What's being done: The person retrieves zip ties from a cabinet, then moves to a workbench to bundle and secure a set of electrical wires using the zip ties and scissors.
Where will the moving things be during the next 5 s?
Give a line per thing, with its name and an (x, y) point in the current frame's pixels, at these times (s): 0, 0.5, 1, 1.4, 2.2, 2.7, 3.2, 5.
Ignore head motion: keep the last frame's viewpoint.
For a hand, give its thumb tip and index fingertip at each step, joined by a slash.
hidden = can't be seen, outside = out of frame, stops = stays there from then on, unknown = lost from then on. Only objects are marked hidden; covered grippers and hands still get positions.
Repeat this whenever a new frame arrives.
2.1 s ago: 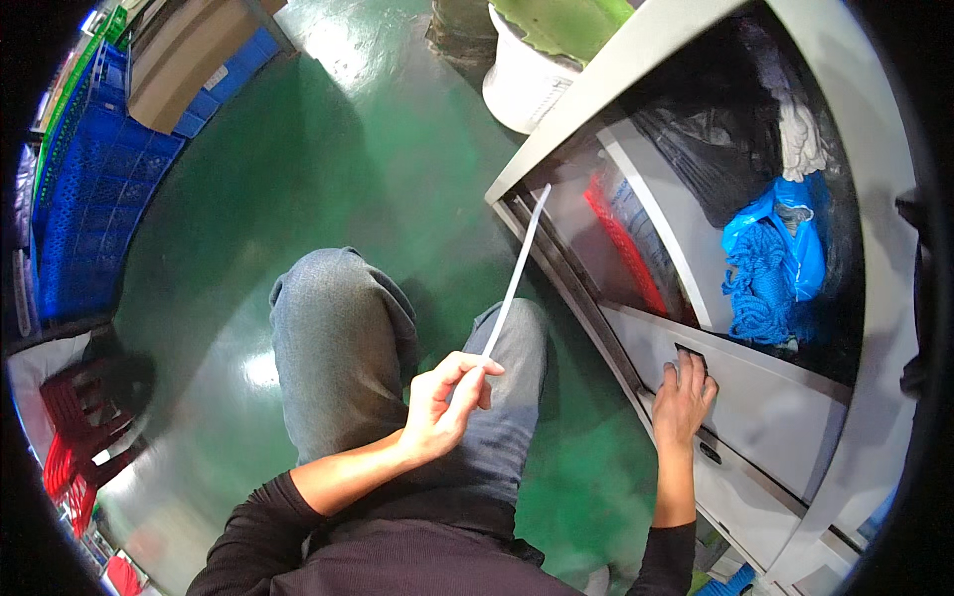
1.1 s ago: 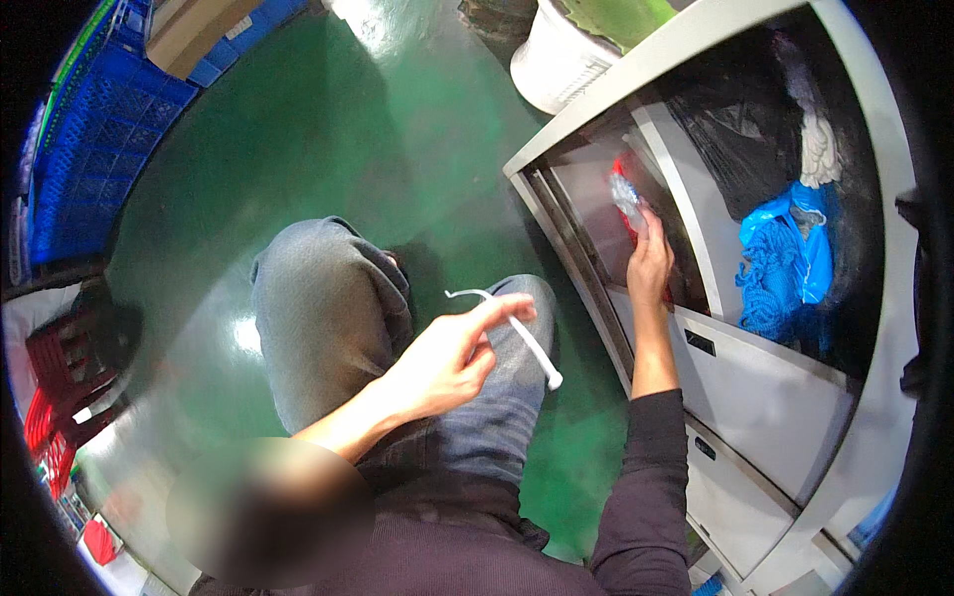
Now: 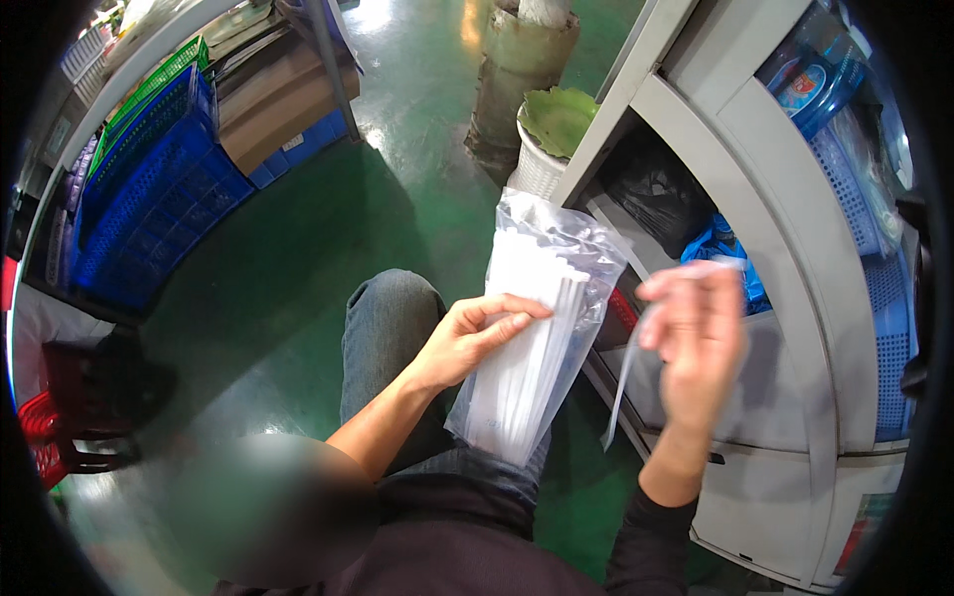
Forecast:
single white zip tie: (641, 325) (726, 186) (687, 128) (635, 151) (518, 219) hidden hidden hidden
zip tie bag with small blue print: (532, 328) (474, 352) (488, 373) (498, 382) (475, 359) (482, 318) (469, 277) (506, 304)
left hand: (523, 322)/(544, 315) (482, 300)/(520, 333) (494, 313)/(555, 338) (496, 312)/(562, 336) (472, 267)/(540, 294) (490, 323)/(490, 301) (504, 352)/(452, 324) (502, 357)/(469, 341)
right hand: (684, 284)/(680, 281) (879, 181)/(840, 114) (807, 94)/(760, 55) (711, 91)/(674, 74) (520, 227)/(518, 208) (506, 312)/(517, 305) (548, 323)/(545, 320) (617, 324)/(618, 294)

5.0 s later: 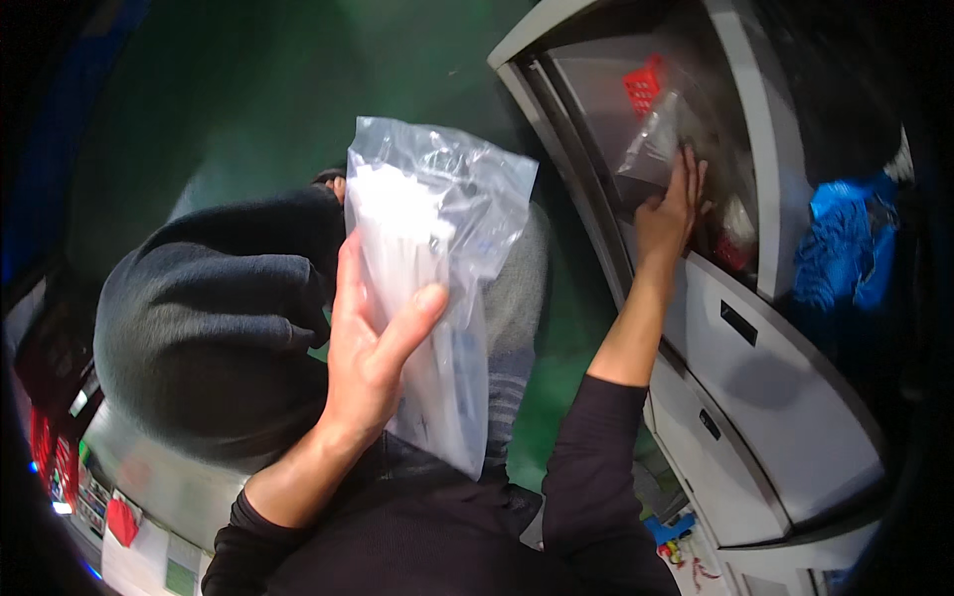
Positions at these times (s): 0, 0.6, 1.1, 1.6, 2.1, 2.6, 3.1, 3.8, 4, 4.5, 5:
zip tie bag with small blue print: (429, 283) (606, 346) (672, 167) hidden hidden hidden hidden hidden hidden hidden hidden
clear zip tie bag with handwritten number: (656, 146) (671, 128) (613, 137) (612, 141) (606, 138) (614, 139) (628, 143) (631, 141) (632, 144) (633, 149) (623, 153)
pair of thin white zip ties: hidden hidden hidden hidden hidden hidden hidden (504, 40) (499, 39) (508, 68) hidden
left hand: (446, 292)/(390, 214) (693, 130)/(643, 98) (551, 152)/(557, 132) (554, 157)/(560, 145) (546, 117)/(501, 68) (571, 121)/(566, 100) (576, 111)/(569, 103) (374, 1)/(389, 1) outside/(375, 1) (460, 37)/(405, 7) (561, 119)/(487, 51)
right hand: (663, 189)/(680, 145) (598, 350)/(586, 313) (736, 171)/(731, 155) (698, 130)/(707, 121) (622, 91)/(620, 82) (616, 91)/(613, 83) (662, 147)/(686, 149) (616, 163)/(588, 142) (615, 162)/(588, 139) (627, 166)/(593, 141) (581, 172)/(560, 156)

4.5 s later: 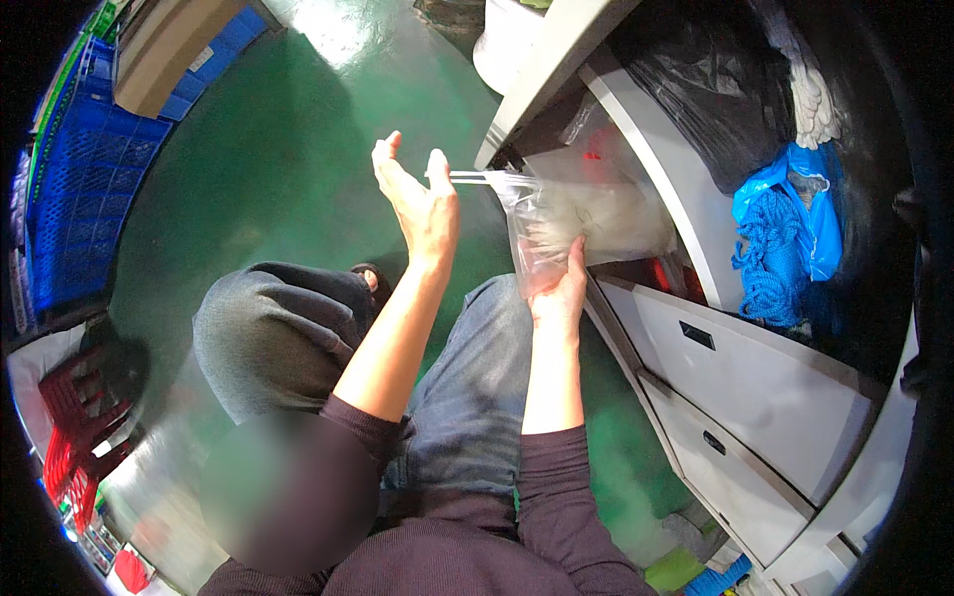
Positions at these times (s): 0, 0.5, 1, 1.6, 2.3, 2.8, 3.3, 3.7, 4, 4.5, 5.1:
zip tie bag with small blue print: hidden hidden hidden (653, 189) (639, 219) (627, 244) (615, 257) (494, 349) (497, 361) (500, 356) (503, 355)
clear zip tie bag with handwritten number: (589, 221) (580, 226) (550, 255) (504, 328) (506, 349) (498, 344) (495, 348) (485, 364) (483, 373) (487, 369) (491, 367)
nearly empty clear plastic bag: hidden hidden hidden (612, 134) (604, 179) (591, 252) (574, 248) (582, 222) (584, 220) (666, 181) hidden
left hand: (437, 159)/(398, 138) (524, 209)/(463, 164) (477, 277)/(475, 258) (507, 329)/(512, 301) (498, 354)/(504, 326) (499, 335)/(502, 317) (500, 339)/(509, 323) (506, 361)/(501, 326) (501, 370)/(503, 327) stops
right hand: (584, 236)/(558, 221) (547, 248)/(534, 239) (569, 254)/(569, 239) (589, 242)/(610, 244) (613, 217)/(619, 200) (601, 313)/(593, 295) (610, 297)/(616, 257) (453, 427)/(453, 391) (626, 207)/(618, 149) (695, 174)/(706, 173) (709, 180)/(718, 178)

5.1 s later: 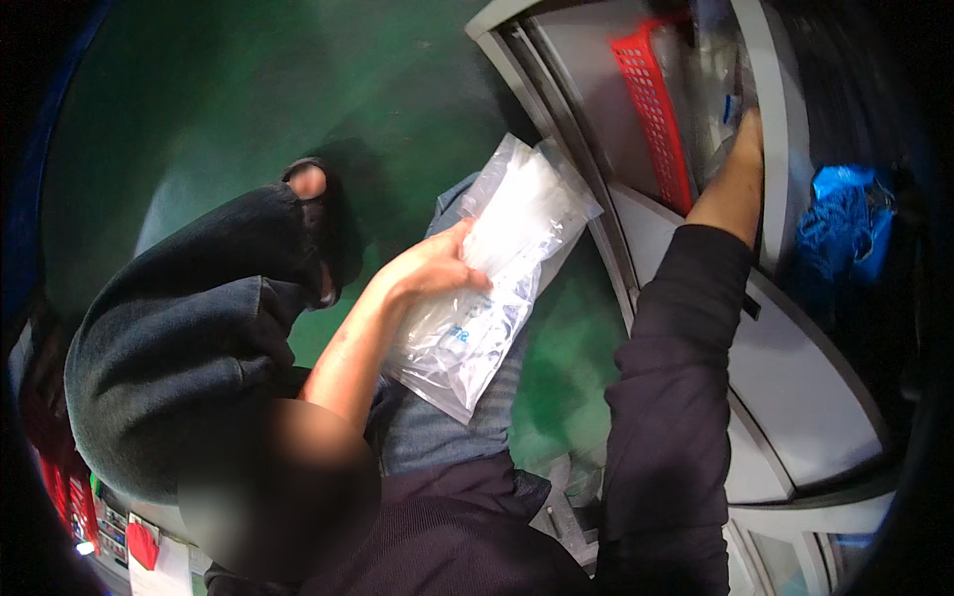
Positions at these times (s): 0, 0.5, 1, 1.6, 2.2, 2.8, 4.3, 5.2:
zip tie bag with small blue print: (495, 276) (496, 275) (495, 277) (494, 276) (476, 275) (474, 293) (449, 290) hidden
clear zip tie bag with handwritten number: (477, 288) (478, 290) (476, 290) (475, 284) (458, 276) (457, 289) (429, 285) hidden
clear bag of cream zip ties: hidden hidden (686, 81) (659, 122) (606, 176) (481, 251) (469, 222) hidden
long zip tie bag with blue band: hidden hidden hidden hidden hidden (708, 101) (627, 253) (586, 333)
left hand: (488, 291)/(488, 233) (490, 293)/(490, 234) (487, 292)/(488, 235) (488, 286)/(490, 233) (495, 253)/(489, 221) (484, 263)/(488, 218) (464, 252)/(474, 183) (609, 91)/(609, 47)
right hand: (748, 109)/(755, 109) (701, 97)/(709, 93) (688, 99)/(687, 97) (639, 162)/(638, 138) (604, 219)/(595, 209) (676, 118)/(673, 98) (648, 244)/(626, 216) (505, 410)/(493, 392)

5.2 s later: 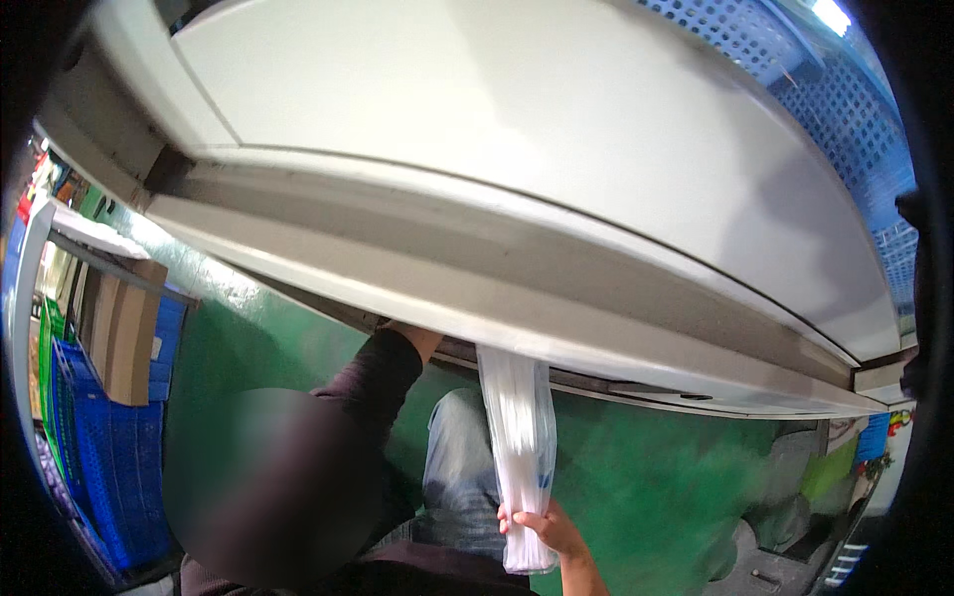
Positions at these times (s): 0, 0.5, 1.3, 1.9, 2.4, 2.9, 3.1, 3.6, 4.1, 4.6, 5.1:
long zip tie bag with blue band: (520, 440) (516, 444) (467, 484) (434, 511) (437, 503) (433, 464) (431, 459) (447, 463) (499, 493) (430, 459) (331, 547)
left hand: (465, 298)/(449, 272) (456, 314)/(439, 303) (432, 468)/(434, 438) (368, 465)/(445, 432) (310, 455)/(400, 398) (395, 454)/(415, 413) (403, 455)/(415, 422) (375, 401)/(380, 388) (436, 452)/(402, 428) (442, 469)/(446, 435) (257, 491)/(271, 433)
right hand: (516, 516)/(503, 510) (523, 515)/(509, 504) (529, 505)/(528, 501) (527, 518)/(522, 485) (525, 504)/(519, 501) (525, 497)/(538, 488) (532, 493)/(535, 483) (589, 483)/(582, 483) (561, 497)/(550, 478) (498, 479)/(508, 411) (325, 481)/(322, 461)

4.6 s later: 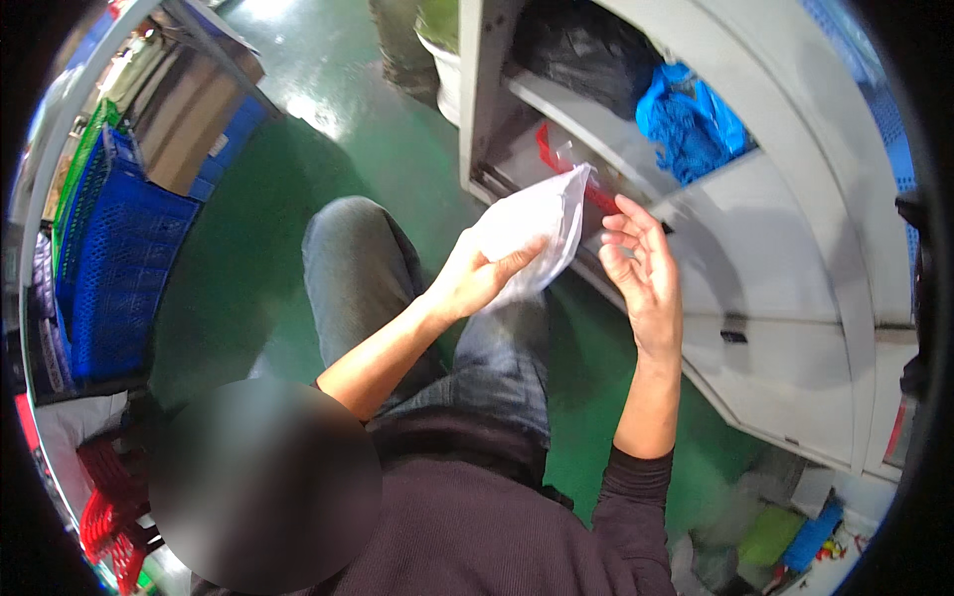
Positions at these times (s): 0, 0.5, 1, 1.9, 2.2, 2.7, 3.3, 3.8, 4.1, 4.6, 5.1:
long zip tie bag with blue band: (529, 231) (433, 247) (391, 241) (379, 225) (379, 209) (388, 207) (376, 204) (376, 209) (376, 212) (366, 208) (357, 211)
left hand: (537, 245)/(542, 225) (403, 145)/(424, 126) (429, 181)/(400, 184) (416, 185)/(388, 180) (411, 157)/(389, 158) (407, 168)/(393, 172) (404, 151)/(381, 165) (385, 164)/(369, 180) (380, 167)/(372, 179) (365, 139)/(362, 159) (360, 147)/(355, 162)
right hand: (601, 245)/(616, 202) (492, 147)/(490, 138) (433, 147)/(428, 153) (418, 149)/(413, 142) (416, 131)/(417, 137) (422, 143)/(438, 136) (404, 143)/(423, 138) (400, 158)/(419, 142) (398, 154)/(415, 126) (404, 148)/(381, 137) (408, 163)/(369, 140)

